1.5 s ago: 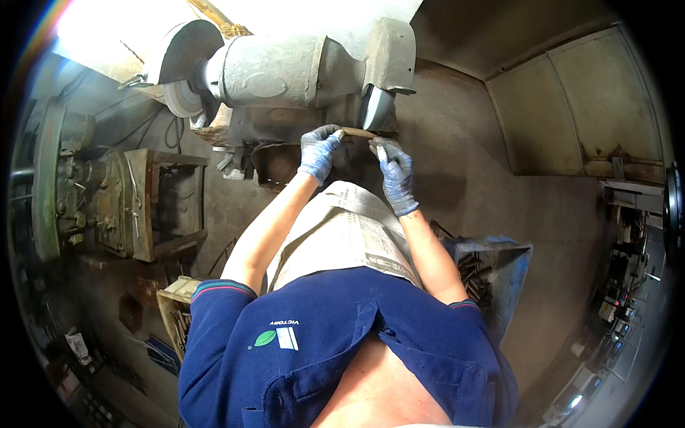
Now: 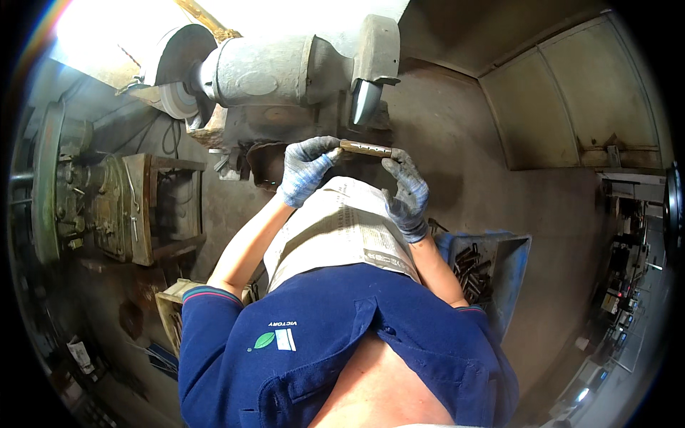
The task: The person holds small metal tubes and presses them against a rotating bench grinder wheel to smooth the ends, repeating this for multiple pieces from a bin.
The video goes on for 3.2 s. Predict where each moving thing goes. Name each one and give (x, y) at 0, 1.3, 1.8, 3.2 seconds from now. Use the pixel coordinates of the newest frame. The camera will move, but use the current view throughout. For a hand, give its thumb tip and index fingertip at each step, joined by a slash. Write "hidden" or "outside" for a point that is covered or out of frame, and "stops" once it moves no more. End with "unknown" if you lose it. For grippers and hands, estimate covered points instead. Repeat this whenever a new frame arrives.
small perforated metal tube: (366, 149) (346, 127) (370, 158) hidden
left hand: (338, 154)/(339, 146) (331, 122)/(333, 124) (342, 157)/(345, 150) (257, 197)/(260, 194)
right hand: (379, 186)/(385, 160) (363, 140)/(361, 136) (374, 199)/(387, 172) (371, 191)/(366, 185)

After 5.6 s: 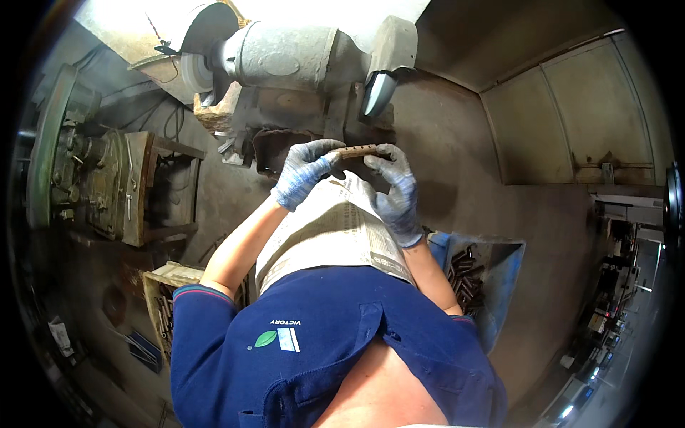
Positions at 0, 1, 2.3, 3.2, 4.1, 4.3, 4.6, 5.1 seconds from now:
small perforated metal tube: (354, 151) (372, 131) (374, 127) (352, 130) (370, 128) (375, 125) (365, 123) (348, 127)
left hand: (338, 156)/(342, 146) (351, 130)/(354, 128) (359, 122)/(363, 122) (331, 127)/(334, 125) (352, 126)/(355, 126) (359, 121)/(363, 122) (350, 117)/(354, 119) (327, 118)/(330, 122)
right hand: (363, 178)/(369, 160) (384, 153)/(385, 143) (388, 138)/(386, 135) (367, 155)/(367, 142) (392, 144)/(385, 137) (398, 138)/(390, 134) (387, 137)/(380, 132) (362, 156)/(366, 138)

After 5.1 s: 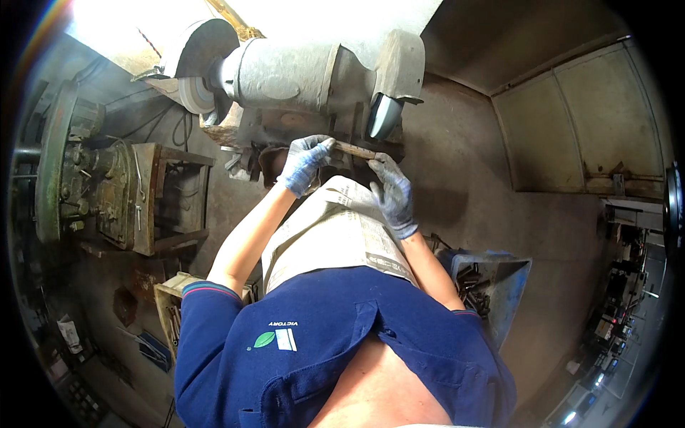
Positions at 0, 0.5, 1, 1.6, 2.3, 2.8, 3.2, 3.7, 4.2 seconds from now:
small perforated metal tube: (354, 150) (374, 157) (381, 147) (364, 140) (362, 139) (375, 158) (432, 223) hidden hidden
left hand: (332, 140)/(335, 144) (352, 151)/(353, 150) (363, 143)/(365, 144) (346, 132)/(350, 135) (346, 133)/(349, 135) (349, 155)/(353, 150) (378, 190)/(380, 184) (287, 191)/(290, 190) (187, 318)/(187, 316)
right hand: (368, 181)/(372, 162) (384, 189)/(387, 170) (397, 167)/(393, 157) (377, 158)/(376, 152) (379, 156)/(375, 149) (377, 196)/(389, 173) (419, 256)/(438, 239) (451, 267)/(458, 260) (371, 216)/(368, 209)

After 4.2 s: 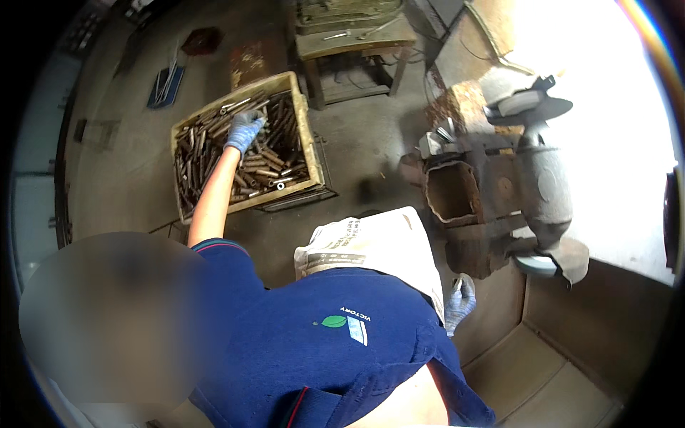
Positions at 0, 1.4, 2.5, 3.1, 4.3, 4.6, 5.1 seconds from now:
small perforated metal tube: hidden (472, 210) (499, 268) (505, 270) (504, 256) (505, 244) (510, 269)
left hand: (266, 118)/(267, 118) (460, 212)/(462, 204) (496, 253)/(497, 253) (504, 256)/(504, 257) (505, 243)/(505, 245) (504, 231)/(505, 233) (503, 248)/(505, 248)
right hand: (458, 281)/(461, 276) (460, 246)/(475, 232) (490, 288)/(496, 282) (497, 284)/(501, 282) (499, 272)/(499, 267) (500, 264)/(502, 258) (495, 290)/(508, 286)

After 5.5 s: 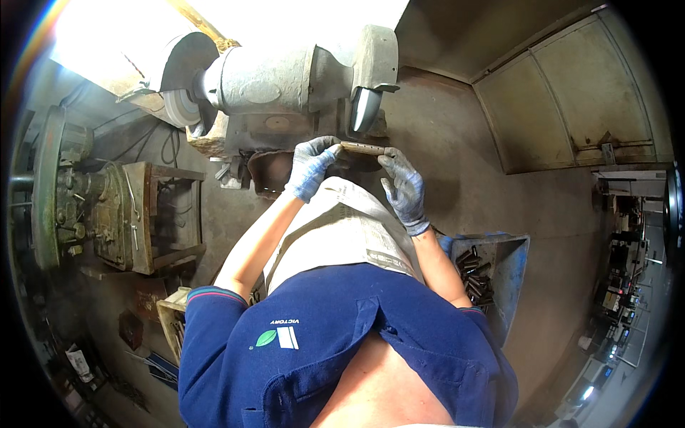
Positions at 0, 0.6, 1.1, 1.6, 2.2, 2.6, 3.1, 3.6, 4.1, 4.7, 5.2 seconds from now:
small perforated metal tube: (363, 148) (365, 138) (344, 134) (351, 151) (361, 143) (364, 137) (361, 138) (345, 134) (367, 161) (474, 273) hidden
left hand: (339, 148)/(342, 144) (347, 131)/(349, 132) (325, 131)/(328, 131) (324, 142)/(328, 148) (343, 142)/(345, 142) (349, 133)/(351, 135) (346, 130)/(348, 134) (328, 130)/(330, 132) (345, 157)/(348, 152) (330, 185)/(333, 182) (242, 233)/(245, 232)
right hand: (379, 177)/(380, 159) (385, 150)/(378, 150) (363, 149)/(356, 145) (362, 187)/(368, 162) (380, 163)/(376, 152) (381, 152)/(377, 145) (378, 148)/(374, 144) (364, 145)/(357, 143) (373, 195)/(380, 175) (471, 289)/(479, 282) (405, 226)/(402, 218)

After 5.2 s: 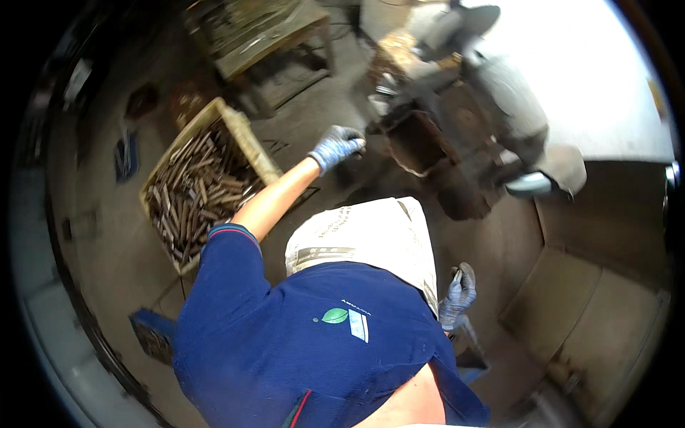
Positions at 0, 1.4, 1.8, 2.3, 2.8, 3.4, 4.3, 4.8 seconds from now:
small perforated metal tube: hidden (263, 146) (415, 171) (470, 204) (493, 212) (498, 198) (494, 193) (490, 179)
left hand: (360, 142)/(362, 144) (258, 156)/(257, 144) (398, 174)/(405, 164) (457, 198)/(466, 192) (487, 194)/(488, 192) (492, 185)/(493, 185) (491, 180)/(491, 183) (486, 165)/(486, 168)
right hand: (459, 272)/(462, 265) (437, 229)/(438, 220) (416, 206)/(430, 185) (460, 223)/(474, 218) (490, 235)/(492, 228) (494, 218)/(500, 213) (495, 213)/(495, 208) (490, 200)/(491, 193)

